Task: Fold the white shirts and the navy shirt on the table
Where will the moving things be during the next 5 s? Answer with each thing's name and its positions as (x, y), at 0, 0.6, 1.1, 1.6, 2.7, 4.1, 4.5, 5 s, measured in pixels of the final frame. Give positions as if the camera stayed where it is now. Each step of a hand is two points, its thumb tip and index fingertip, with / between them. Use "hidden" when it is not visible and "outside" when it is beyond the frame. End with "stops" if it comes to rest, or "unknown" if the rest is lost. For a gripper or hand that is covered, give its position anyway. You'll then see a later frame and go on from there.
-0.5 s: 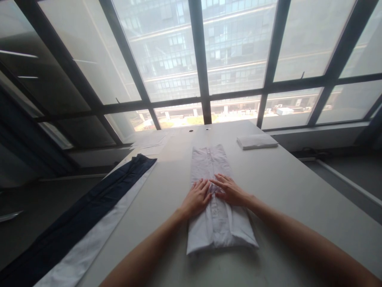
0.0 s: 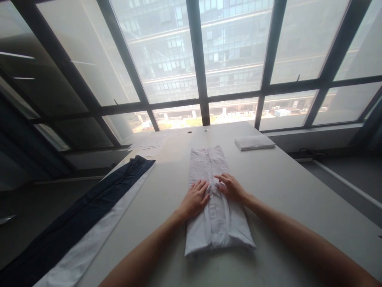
right hand: (218, 185)/(213, 178) (230, 180)/(223, 169) (237, 169)/(237, 175) (248, 160)/(249, 165) (242, 173)/(241, 170) (242, 173)/(241, 170) (234, 175)/(229, 167) (229, 187)/(225, 186)

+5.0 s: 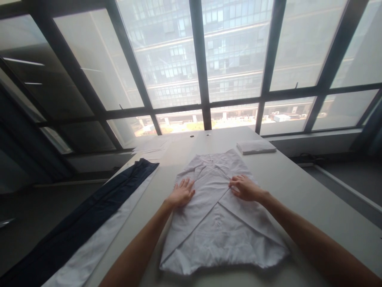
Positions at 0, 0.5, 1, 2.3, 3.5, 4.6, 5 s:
left hand: (194, 190)/(194, 182) (188, 175)/(190, 173) (191, 171)/(193, 167) (198, 201)/(201, 188) (110, 180)/(112, 177) (188, 187)/(190, 180) (196, 196)/(197, 186)
right hand: (233, 190)/(229, 189) (229, 187)/(226, 190) (229, 188)/(226, 188) (226, 186)/(222, 177) (227, 190)/(223, 186) (226, 191)/(224, 189) (234, 179)/(232, 180)

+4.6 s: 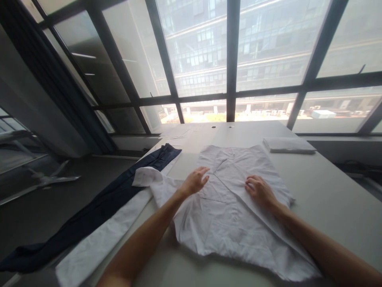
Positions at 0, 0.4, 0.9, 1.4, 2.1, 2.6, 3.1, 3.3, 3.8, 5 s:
white long-sleeved button-up shirt: (232, 197) (232, 195) (237, 192) (235, 193) (234, 194) (235, 180) (235, 169) (236, 170) (236, 173) (236, 175)
left hand: (208, 176)/(210, 169) (215, 186)/(217, 176) (215, 184)/(216, 176) (214, 183)/(216, 175) (215, 182)/(217, 173) (219, 167)/(218, 160) (227, 175)/(229, 171) (227, 194)/(231, 186) (222, 195)/(225, 192) (233, 211)/(236, 194)
right hand: (247, 186)/(245, 184) (258, 176)/(256, 177) (347, 191)/(341, 187) unknown

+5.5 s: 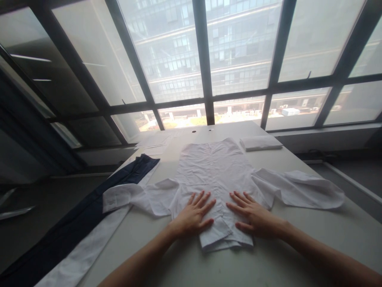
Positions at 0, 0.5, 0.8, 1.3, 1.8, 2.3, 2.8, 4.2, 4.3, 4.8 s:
white long-sleeved button-up shirt: (215, 181) (216, 181) (216, 182) (216, 182) (217, 183) (221, 197) (220, 196) (218, 187) stops

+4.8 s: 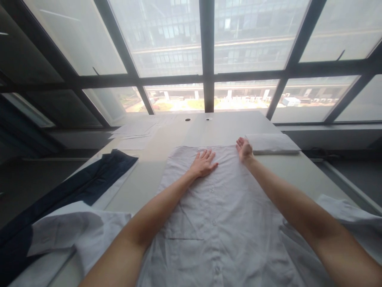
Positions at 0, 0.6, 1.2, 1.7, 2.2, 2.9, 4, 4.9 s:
white long-sleeved button-up shirt: (214, 203) (215, 205) (213, 213) (210, 224) (210, 209) (206, 212) stops
left hand: (217, 164)/(216, 154) (217, 162)/(215, 153) (194, 206)/(200, 192) (224, 240)/(234, 224) (256, 270)/(266, 242) (210, 224)/(219, 236) (181, 170)/(183, 161) (189, 167)/(186, 159)
right hand: (242, 139)/(236, 137) (234, 149)/(229, 146) (237, 213)/(227, 200) (245, 178)/(230, 190) (251, 142)/(243, 146) (209, 170)/(199, 182) (213, 180)/(208, 178) (192, 162)/(194, 155)

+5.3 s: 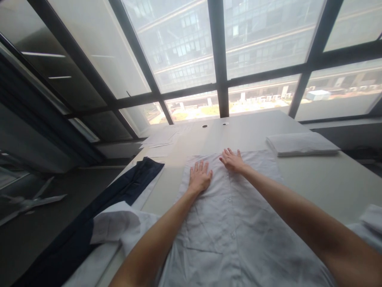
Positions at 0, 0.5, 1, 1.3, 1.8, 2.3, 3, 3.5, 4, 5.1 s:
white long-sleeved button-up shirt: (232, 210) (232, 217) (236, 231) (236, 231) (236, 225) (234, 212) (231, 213) (233, 211) (233, 211) (235, 216)
left hand: (211, 171)/(207, 163) (211, 174)/(211, 161) (204, 265)/(213, 239) (203, 265)/(208, 238) unknown
right hand: (220, 157)/(220, 152) (250, 180)/(246, 170) (271, 256)/(268, 226) (271, 255)/(268, 226) (271, 247)/(269, 219) (268, 226)/(265, 204) (271, 231)/(265, 211) (271, 231)/(265, 211) (272, 231)/(265, 211) (259, 269)/(244, 240)

